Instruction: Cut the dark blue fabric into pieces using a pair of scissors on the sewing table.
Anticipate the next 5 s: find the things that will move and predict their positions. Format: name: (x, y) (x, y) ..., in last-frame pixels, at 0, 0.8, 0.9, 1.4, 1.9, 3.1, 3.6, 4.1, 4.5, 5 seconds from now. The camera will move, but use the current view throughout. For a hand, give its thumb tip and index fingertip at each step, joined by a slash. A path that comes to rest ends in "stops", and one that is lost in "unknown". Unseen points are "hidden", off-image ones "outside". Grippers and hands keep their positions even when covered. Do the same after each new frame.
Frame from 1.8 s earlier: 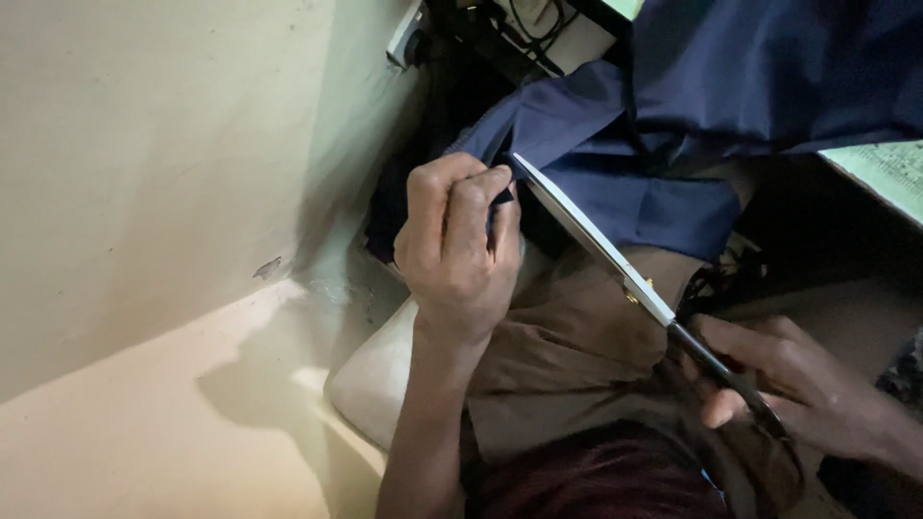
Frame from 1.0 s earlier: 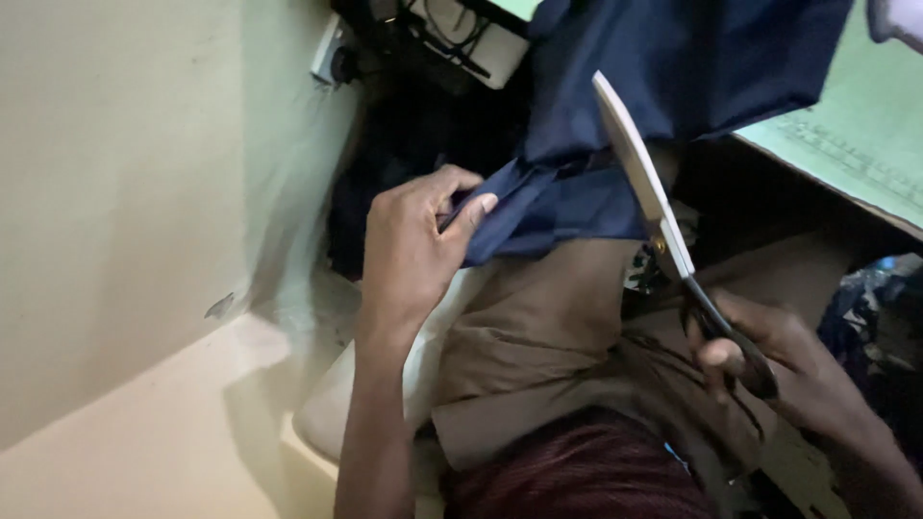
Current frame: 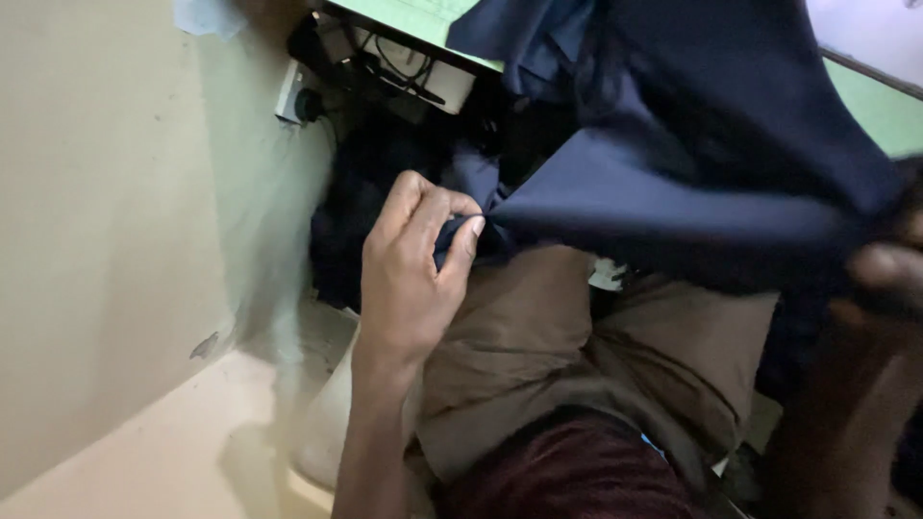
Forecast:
large black-handled tailor's scissors: (666, 137) (585, 275) (556, 310) (536, 330) (534, 327) (542, 365) (553, 314) (558, 295) (561, 294) (614, 282)
dark blue fabric: (663, 166) (555, 165) (542, 173) (537, 176) (539, 171) (541, 167) (546, 169) (524, 169) (512, 172) (542, 154)
left hand: (472, 216)/(475, 215) (400, 230)/(409, 214) (396, 226)/(401, 211) (389, 222)/(398, 255) (397, 220)/(401, 247) (413, 219)/(409, 200) (408, 214)/(405, 207) (368, 233)/(385, 238) (363, 225)/(383, 252) (433, 222)/(422, 193)

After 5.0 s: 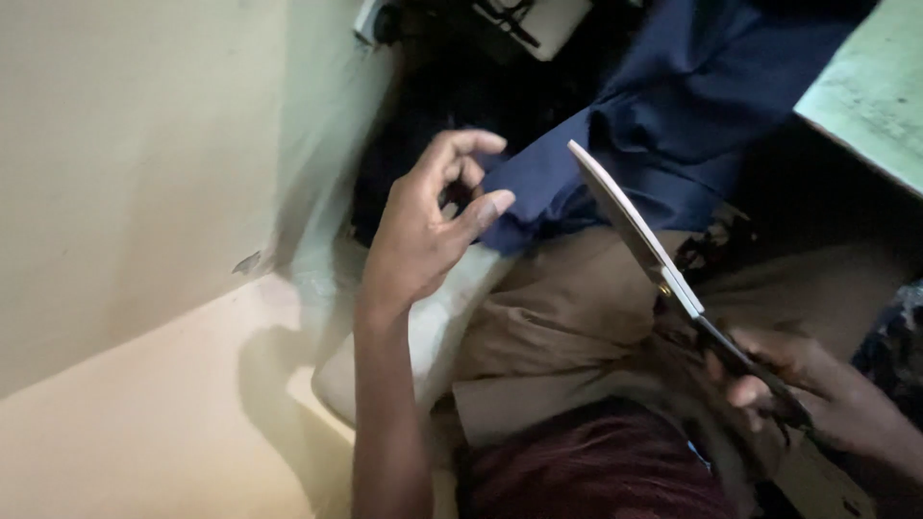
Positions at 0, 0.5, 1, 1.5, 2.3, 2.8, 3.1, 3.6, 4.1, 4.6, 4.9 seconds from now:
large black-handled tailor's scissors: (678, 288) (658, 304) (654, 310) (659, 320) outside (754, 285) (657, 339) (658, 321) (665, 322) (684, 321) (754, 297)
dark blue fabric: (649, 137) (692, 127) (691, 126) (690, 120) (773, 161) (690, 174) (677, 180) (669, 179) (669, 175) (671, 159) (688, 169)
left hand: (508, 195)/(500, 160) (572, 145)/(565, 143) (563, 156)/(561, 178) (575, 144)/(563, 129) (614, 301)/(612, 285) (564, 213)/(562, 207) (528, 202)/(533, 196) (504, 204)/(522, 230) (506, 199)/(522, 241) (530, 209)/(526, 202) (638, 162)/(622, 183)
right hand: (727, 394)/(725, 400) (720, 409)/(668, 410) (723, 435)/(695, 431) (711, 431)/(696, 440) outside/(902, 407) (772, 413)/(756, 412) (713, 451)/(708, 455) (722, 424)/(710, 413) (721, 418)/(730, 420) (739, 426)/(766, 432) (789, 411)/(768, 434)

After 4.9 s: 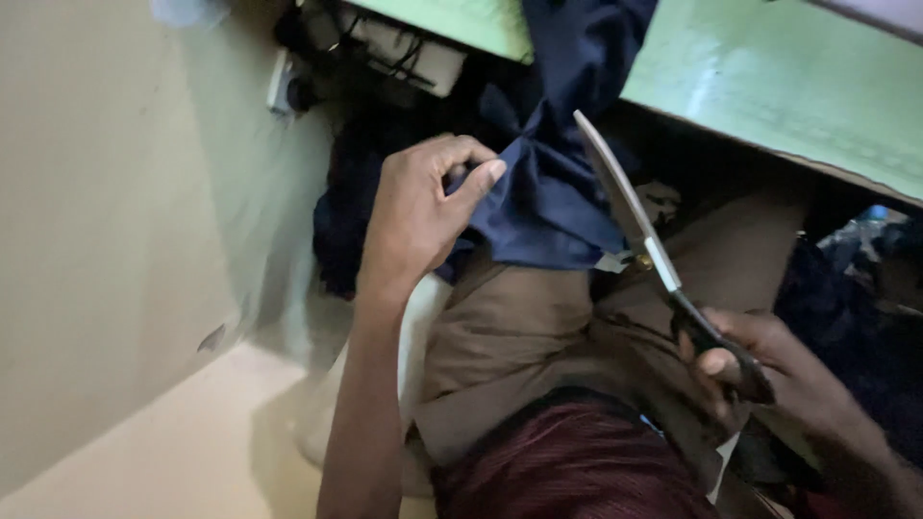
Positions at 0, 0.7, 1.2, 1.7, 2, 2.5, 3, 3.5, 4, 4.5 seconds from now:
large black-handled tailor's scissors: (656, 259) (676, 260) (619, 308) (545, 340) (544, 337) (554, 334) (648, 269) (656, 268) (714, 58) (664, 141)
dark blue fabric: (548, 159) (544, 225) (526, 231) (511, 226) (505, 196) (502, 189) (506, 192) (522, 184) (577, 219) (573, 224)
left hand: (502, 162)/(500, 183) (475, 272)/(469, 268) (451, 248)/(454, 243) (412, 253)/(411, 244) (386, 232)/(390, 250) (389, 234)/(407, 246) (390, 227)/(393, 213) (451, 248)/(445, 250) (522, 348)/(512, 346) (525, 353)/(509, 341)
right hand: (701, 357)/(700, 384) (723, 377)/(709, 387) (691, 407)/(687, 423) (635, 414)/(611, 440) (628, 436)/(610, 439) (613, 432)/(619, 427) (706, 365)/(685, 375) (686, 375)/(674, 379) (626, 211)/(654, 158) (598, 292)/(618, 264)

